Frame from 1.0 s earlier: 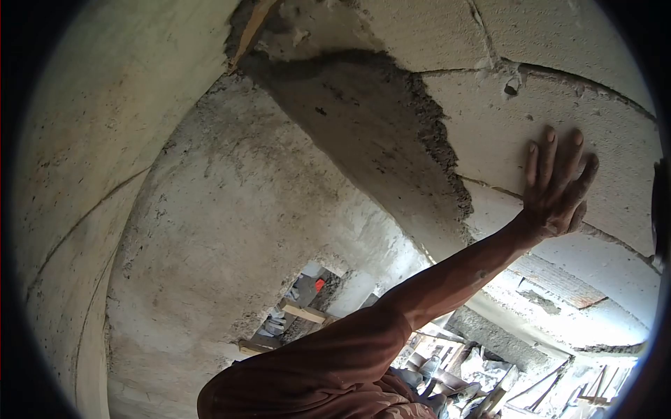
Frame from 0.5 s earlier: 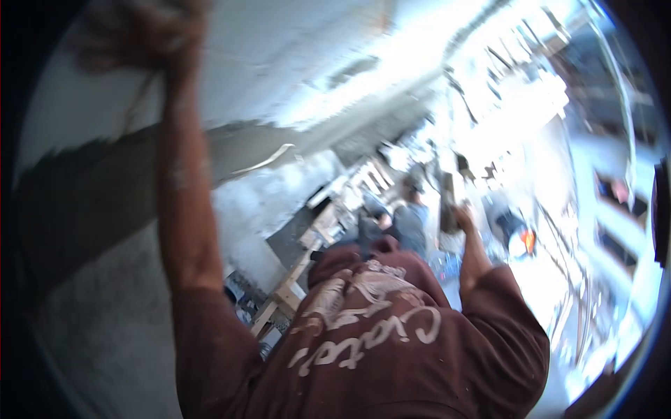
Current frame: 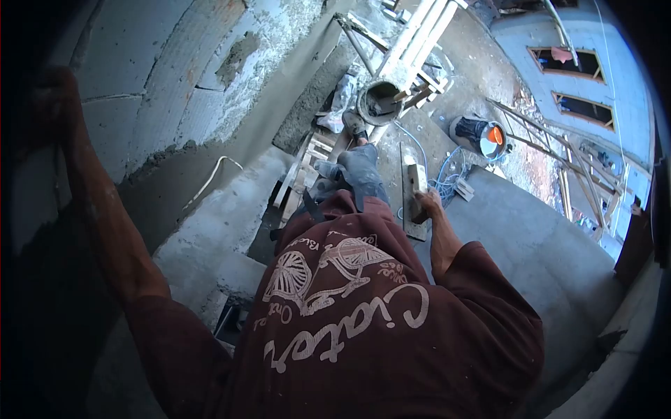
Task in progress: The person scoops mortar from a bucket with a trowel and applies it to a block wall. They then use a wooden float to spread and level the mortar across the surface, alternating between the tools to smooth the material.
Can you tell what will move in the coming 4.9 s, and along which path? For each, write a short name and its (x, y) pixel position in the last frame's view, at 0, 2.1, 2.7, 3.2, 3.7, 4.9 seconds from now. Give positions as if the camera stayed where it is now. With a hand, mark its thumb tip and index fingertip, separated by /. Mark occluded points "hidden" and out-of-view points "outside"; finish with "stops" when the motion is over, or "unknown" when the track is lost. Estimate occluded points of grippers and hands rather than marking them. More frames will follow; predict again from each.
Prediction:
wooden plastering float: (414, 190) hidden (403, 67) stops

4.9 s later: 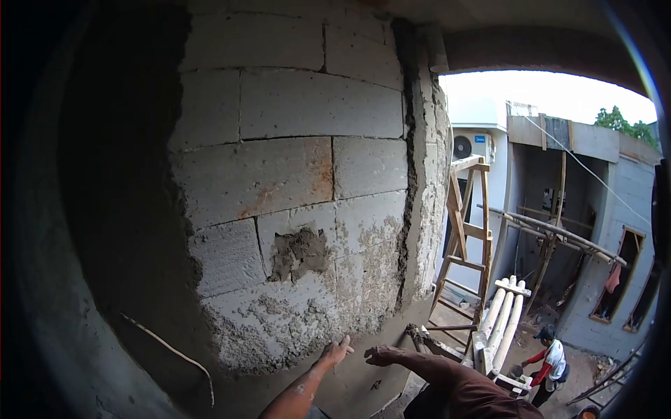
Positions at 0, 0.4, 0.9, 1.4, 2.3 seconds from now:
left hand: (349, 339)/(350, 348) (345, 364)/(341, 364) (349, 366)/(343, 368) (347, 368)/(343, 370) (343, 368)/(338, 366)
right hand: (367, 359)/(367, 354) (391, 351)/(387, 345) (391, 343)/(386, 341) (393, 344)/(389, 342) (391, 355)/(386, 346)

